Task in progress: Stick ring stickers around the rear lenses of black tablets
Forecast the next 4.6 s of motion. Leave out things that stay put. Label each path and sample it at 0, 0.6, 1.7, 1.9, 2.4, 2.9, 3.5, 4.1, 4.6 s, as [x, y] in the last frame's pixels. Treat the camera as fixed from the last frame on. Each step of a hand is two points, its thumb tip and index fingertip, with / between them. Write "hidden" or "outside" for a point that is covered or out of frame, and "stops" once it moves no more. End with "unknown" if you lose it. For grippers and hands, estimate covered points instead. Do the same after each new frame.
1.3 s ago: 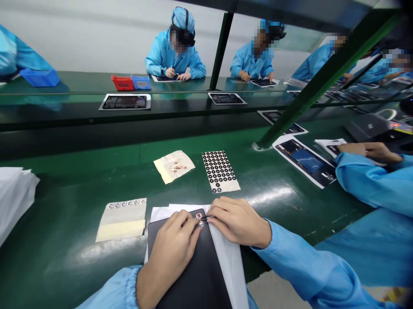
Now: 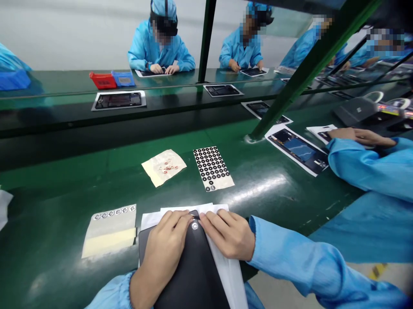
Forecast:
black tweezers: [199, 218] [219, 189] [236, 169] [216, 247] [201, 255] [148, 230] [135, 204] [130, 214] [208, 220]
lens cover sheet with yellow strip: [110, 231] [110, 231] [110, 231] [110, 231] [110, 231] [110, 234] [101, 234] [109, 242] [91, 229]
small black ring sticker: [208, 189] [207, 189] [203, 218] [202, 226] [194, 230] hidden hidden hidden [199, 228]
round black lens cover: [132, 209] [132, 209] [132, 209] [132, 209] [132, 209] [132, 209] [127, 213] [122, 215] [192, 219]
small red lens film: [194, 217] [165, 168] hidden hidden hidden hidden hidden hidden hidden
left hand: [189, 223]/[194, 219] [163, 178]/[171, 181] [218, 187]/[216, 190] [198, 200]/[195, 193] [175, 254]/[179, 238] [95, 232]/[85, 225] [93, 230]/[90, 208] [113, 220]/[120, 222] [121, 209]/[123, 202]
right hand: [207, 227]/[200, 220] [214, 190]/[213, 187] [229, 174]/[224, 177] [212, 223]/[207, 224] [199, 237]/[193, 231] [149, 223]/[143, 226] [124, 222]/[125, 207] [115, 231]/[120, 223] [201, 218]/[190, 213]

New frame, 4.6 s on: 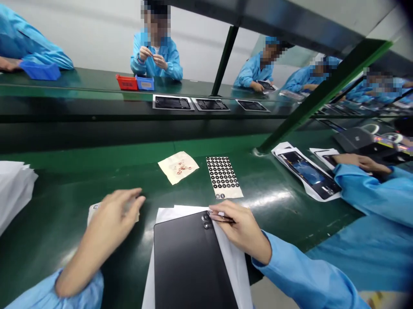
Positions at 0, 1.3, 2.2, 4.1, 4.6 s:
black tweezers: [223, 218] [232, 210] [228, 206] [216, 218] [221, 215]
left hand: [143, 198]/[141, 193] [168, 216]/[165, 217] [208, 222]/[216, 214] [208, 220]/[213, 218] unknown
right hand: [217, 215]/[206, 210] [221, 209]/[215, 205] [217, 210]/[213, 213] [223, 222]/[214, 214] unknown

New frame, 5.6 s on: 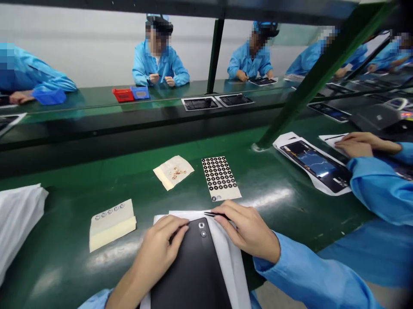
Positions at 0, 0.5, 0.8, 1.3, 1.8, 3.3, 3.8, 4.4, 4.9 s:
black tweezers: [218, 215] [176, 217] [123, 208] [126, 217] [209, 218] [225, 211] [223, 211] stops
lens cover sheet with yellow strip: [112, 225] [121, 223] [124, 229] [119, 245] [107, 228] stops
round black lens cover: [121, 206] [122, 209] [121, 214] [120, 224] [197, 225] [203, 224] stops
left hand: [185, 227]/[191, 225] [112, 219]/[111, 207] [122, 225]/[118, 216] [115, 225]/[123, 224] unknown
right hand: [218, 217]/[210, 213] [178, 216]/[169, 219] [121, 214]/[124, 211] [113, 229]/[111, 225] [201, 217]/[194, 219] [213, 211]/[207, 209] [207, 219]/[209, 227] [207, 217]/[207, 224] [205, 220]/[207, 225]

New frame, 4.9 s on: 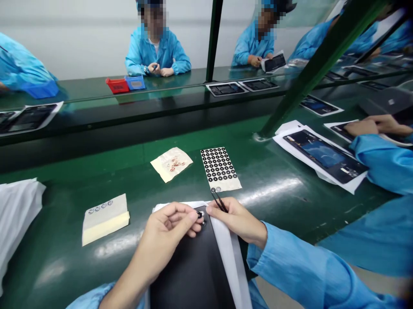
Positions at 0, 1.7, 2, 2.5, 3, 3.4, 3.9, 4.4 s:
black tweezers: [219, 202] hidden [227, 211] [110, 210] [115, 213] [116, 216] [127, 223] [201, 237]
lens cover sheet with yellow strip: [105, 219] [105, 219] [105, 219] [106, 233] [113, 236] [120, 238] [119, 245] [104, 224]
round black lens cover: [110, 203] [110, 203] [110, 203] hidden hidden hidden [125, 223] [145, 227]

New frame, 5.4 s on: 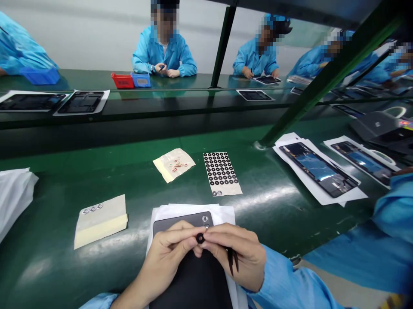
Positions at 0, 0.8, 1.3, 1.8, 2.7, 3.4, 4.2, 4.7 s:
black tweezers: [232, 258] [229, 262] [216, 274] [216, 243] [217, 235] [226, 208] [224, 212] [223, 205]
round black lens cover: [200, 238] [199, 237] [198, 234] [205, 219] [206, 217] stops
left hand: [199, 237]/[207, 227] [197, 236]/[209, 230] [196, 234]/[208, 229] [178, 217]/[182, 209] [184, 212]/[184, 216] stops
right hand: [207, 245]/[202, 238] [206, 245]/[201, 238] [209, 248]/[197, 236] [227, 227]/[208, 219] [224, 224]/[206, 220] [203, 216]/[215, 228] [205, 230]/[207, 220] [204, 214]/[217, 226]

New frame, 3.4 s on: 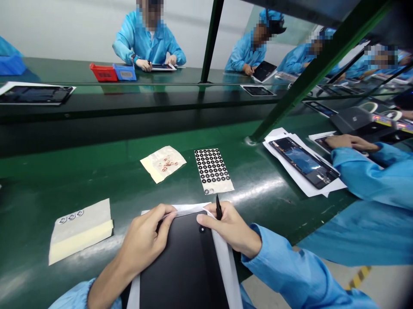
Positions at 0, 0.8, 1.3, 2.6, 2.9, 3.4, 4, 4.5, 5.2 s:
black tweezers: [218, 208] [216, 212] [215, 205] [216, 211] [219, 209] [217, 203] [213, 230] [210, 227] [208, 225]
left hand: [174, 215]/[176, 216] [172, 215]/[175, 216] [173, 214]/[175, 215] [172, 216]/[175, 214] [163, 219]/[159, 206] unknown
right hand: [195, 218]/[208, 229] [197, 232]/[199, 221] [196, 215]/[209, 227] [200, 233]/[194, 220] [202, 230]/[198, 218] [216, 208]/[218, 223] [216, 230]/[213, 228] [212, 226]/[212, 227] [212, 224]/[211, 222]

